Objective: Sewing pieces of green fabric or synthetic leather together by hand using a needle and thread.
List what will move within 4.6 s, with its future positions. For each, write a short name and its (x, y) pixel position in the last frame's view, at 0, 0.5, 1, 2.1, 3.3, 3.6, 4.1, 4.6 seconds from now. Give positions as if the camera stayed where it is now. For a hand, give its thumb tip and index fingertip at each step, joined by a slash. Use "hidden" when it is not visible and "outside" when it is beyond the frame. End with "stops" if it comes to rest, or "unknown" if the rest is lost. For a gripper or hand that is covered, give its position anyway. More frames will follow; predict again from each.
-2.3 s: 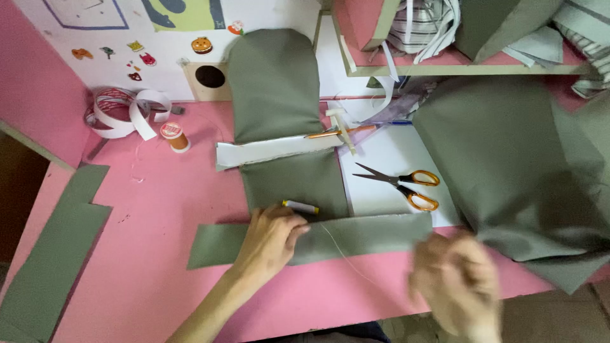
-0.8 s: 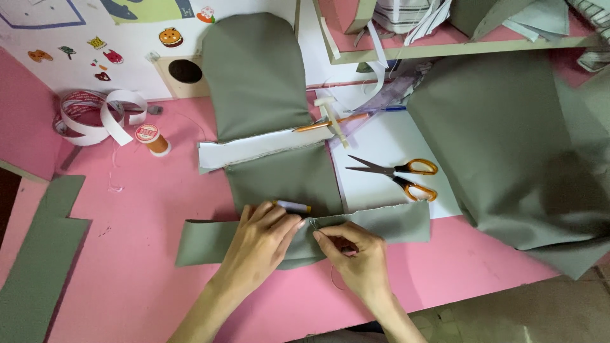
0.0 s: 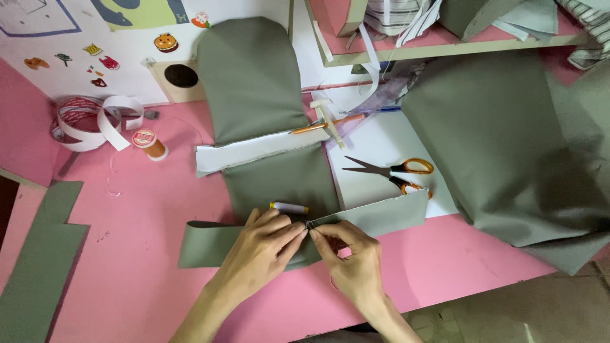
sewing needle with white thread: (311, 227) (311, 227) (310, 226) (307, 225) (299, 220) (307, 222) (302, 222) (303, 219)
left hand: (302, 232)/(300, 232) (303, 231)/(304, 229) (300, 230)/(307, 224) (297, 225)/(307, 221) (295, 220)/(298, 214) stops
right hand: (314, 235)/(315, 234) (316, 237)/(312, 231) (309, 247)/(320, 237) (324, 238)/(312, 236) (332, 246)/(325, 255) (326, 247)/(316, 253) (324, 212)/(310, 209) (313, 249)/(320, 238)

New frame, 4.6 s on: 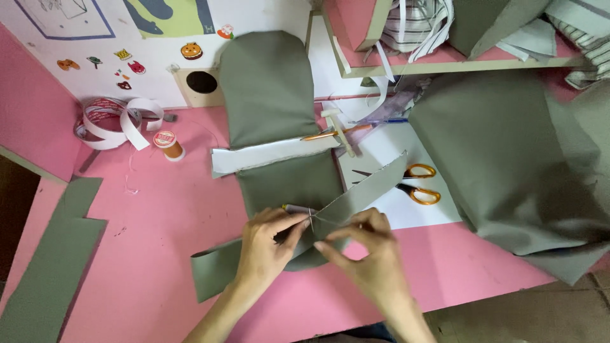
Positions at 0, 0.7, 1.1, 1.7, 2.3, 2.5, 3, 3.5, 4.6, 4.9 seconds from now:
sewing needle with white thread: (311, 219) (314, 222) (315, 218) hidden hidden hidden (318, 234) (315, 231) (315, 233) (314, 226)
left hand: (307, 223)/(310, 217) (311, 225)/(315, 219) (312, 229)/(318, 227) (314, 234)/(316, 230) (316, 235)/(309, 226) (308, 234)/(307, 236) (306, 233)/(305, 231) (303, 230)/(307, 230) (289, 236)/(305, 234) (292, 233)/(307, 224)
right hand: (320, 248)/(328, 237) (325, 222)/(332, 209) (317, 224)/(318, 224) (488, 208)/(490, 207) (533, 227)/(525, 216) (396, 226)/(408, 194) (323, 241)/(325, 239) (324, 241)/(320, 239) (322, 240)/(319, 237) (319, 235)/(319, 228)

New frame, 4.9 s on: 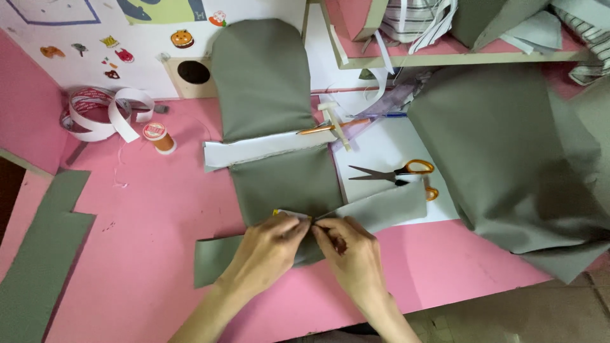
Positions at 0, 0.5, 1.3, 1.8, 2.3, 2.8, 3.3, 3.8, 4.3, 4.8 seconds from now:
folded green leather strip: (311, 242) (311, 242) (319, 241) (313, 239) (316, 246) (321, 245) (321, 249) (318, 248) stops
sewing needle with white thread: (313, 223) (313, 214) (315, 213) (312, 213) (325, 182) (378, 53) (369, 122) (331, 236) (317, 235) (316, 235)
left hand: (290, 230)/(305, 222) (306, 227)/(315, 216) (307, 230)/(320, 224) (304, 226)/(311, 219) (302, 235)/(313, 231) (303, 234)/(311, 235) (311, 240)/(319, 233) (306, 238)/(305, 239) stops
right hand: (318, 233)/(318, 226) (320, 229)/(323, 237) (313, 201)/(316, 211) (361, 247)/(362, 221) (327, 182)/(329, 183) (373, 82)/(377, 91) (378, 128)/(384, 132) (338, 241)/(340, 240) (323, 246)/(321, 243) (322, 245)/(320, 243)

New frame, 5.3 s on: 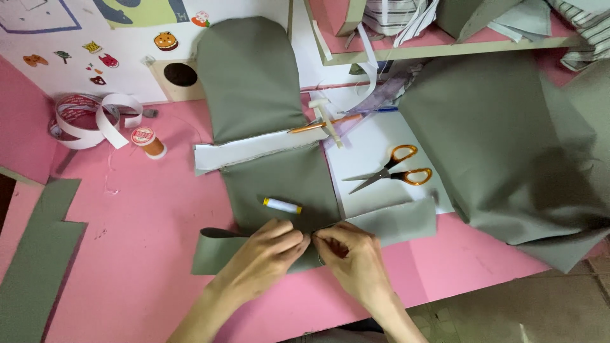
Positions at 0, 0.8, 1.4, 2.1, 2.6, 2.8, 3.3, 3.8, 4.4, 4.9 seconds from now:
folded green leather strip: (311, 251) (308, 246) (313, 248) (312, 241) (309, 236) (308, 231) (310, 244) (319, 250) (325, 253) (315, 253)
sewing needle with white thread: (313, 234) (306, 225) (309, 221) (308, 217) (305, 211) (302, 207) (306, 214) (375, 102) (387, 85) (334, 198)
left hand: (298, 246)/(303, 244) (302, 233)/(307, 227) (310, 239)/(309, 240) (299, 228)/(311, 225) (290, 225)/(306, 219) (293, 220)/(302, 213) (305, 231)/(312, 228) (305, 237)/(298, 249) (306, 244)/(312, 245) (299, 243)/(280, 255)
right hand: (318, 240)/(315, 241) (314, 240)/(316, 242) (321, 239)/(322, 241) (329, 224)/(317, 233) (345, 195)/(332, 210) (336, 260)/(333, 256) (310, 211)/(310, 213) (373, 109)/(368, 126) (394, 86)/(385, 98) (442, 149)/(458, 128)

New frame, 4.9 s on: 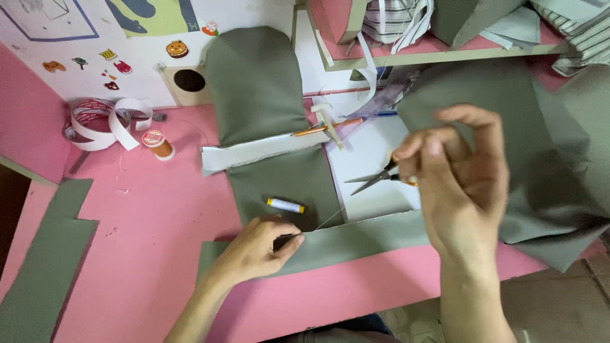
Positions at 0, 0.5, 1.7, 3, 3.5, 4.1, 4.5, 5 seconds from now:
folded green leather strip: (316, 248) (312, 246) (311, 247) (314, 241) (314, 241) (309, 237) (308, 231) (312, 236)
sewing needle with white thread: (335, 189) (314, 240) (311, 233) (310, 224) (311, 226) (305, 220) (303, 213) (308, 219)
left hand: (301, 238)/(283, 249) (302, 236)/(304, 235) (296, 235)/(306, 233) (302, 229)/(312, 222) (302, 232)/(312, 224) (297, 224)/(304, 220) (292, 220)/(301, 214) (298, 224)/(307, 221)
right hand: (431, 140)/(445, 121) (317, 247)/(317, 246) (315, 241)/(313, 243) (318, 225)/(319, 232) (306, 208)/(312, 215) (324, 223)/(336, 233) (335, 270)/(326, 267) (318, 208)/(319, 205)

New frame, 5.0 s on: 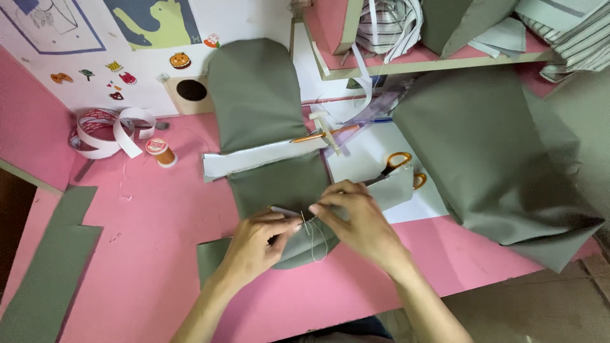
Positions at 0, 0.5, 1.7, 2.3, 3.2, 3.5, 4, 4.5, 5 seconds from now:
sewing needle with white thread: (304, 222) (304, 215) (328, 144) (335, 157) (353, 137) (358, 131) (334, 138) (373, 143) (424, 136)
left hand: (295, 227)/(304, 225) (295, 229)/(304, 223) (302, 239)/(309, 232) (305, 236)/(305, 232) (305, 238)/(306, 232) (305, 242)/(306, 237) (304, 235)/(306, 234) (301, 236)/(303, 231) (299, 237)/(270, 249)
right hand: (314, 211)/(314, 208) (304, 204)/(308, 208) (327, 144)/(317, 138) (319, 158)/(336, 156) (334, 133)/(346, 145) (340, 120)/(352, 134) (317, 141)/(312, 136) (337, 140)/(344, 150) (408, 125)/(411, 125)

